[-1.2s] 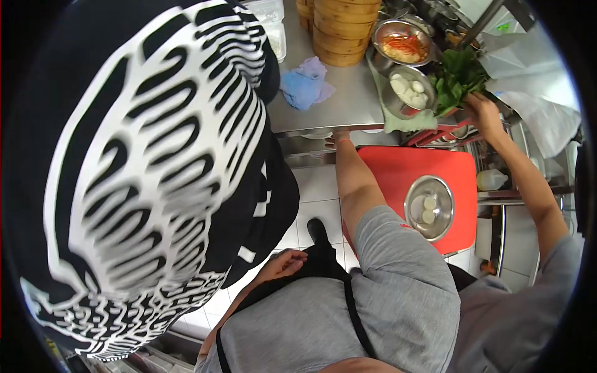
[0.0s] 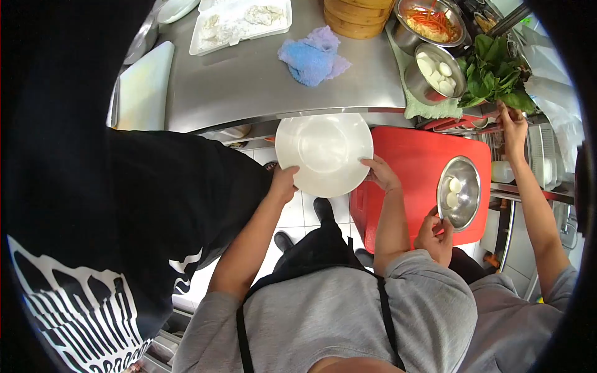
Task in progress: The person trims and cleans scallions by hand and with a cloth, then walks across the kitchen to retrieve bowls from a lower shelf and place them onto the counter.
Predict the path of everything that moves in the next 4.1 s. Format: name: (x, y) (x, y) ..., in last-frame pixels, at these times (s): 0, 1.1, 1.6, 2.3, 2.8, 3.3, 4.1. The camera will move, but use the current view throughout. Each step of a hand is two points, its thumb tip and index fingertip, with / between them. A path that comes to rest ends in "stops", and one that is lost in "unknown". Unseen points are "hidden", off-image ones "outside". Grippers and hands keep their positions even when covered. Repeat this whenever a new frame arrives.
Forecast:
white shallow bowl: (324, 155) (247, 307) (237, 335) (199, 335) (159, 356) (149, 368) (147, 361)
white shallow bowl: (324, 152) (311, 173) (213, 232) (172, 257) (146, 275) (129, 286) (122, 352)
left hand: (300, 165)/(297, 156) (240, 315)/(232, 306) (233, 339)/(229, 335) (203, 343)/(202, 341) (167, 365)/(168, 366) (155, 371)/(158, 372) (152, 369)/(155, 369)
right hand: (364, 157)/(358, 155) (348, 214)/(345, 202) (214, 259)/(215, 253) (166, 239)/(170, 236) (139, 277)/(140, 275) (129, 281)/(129, 279) (114, 343)/(115, 343)

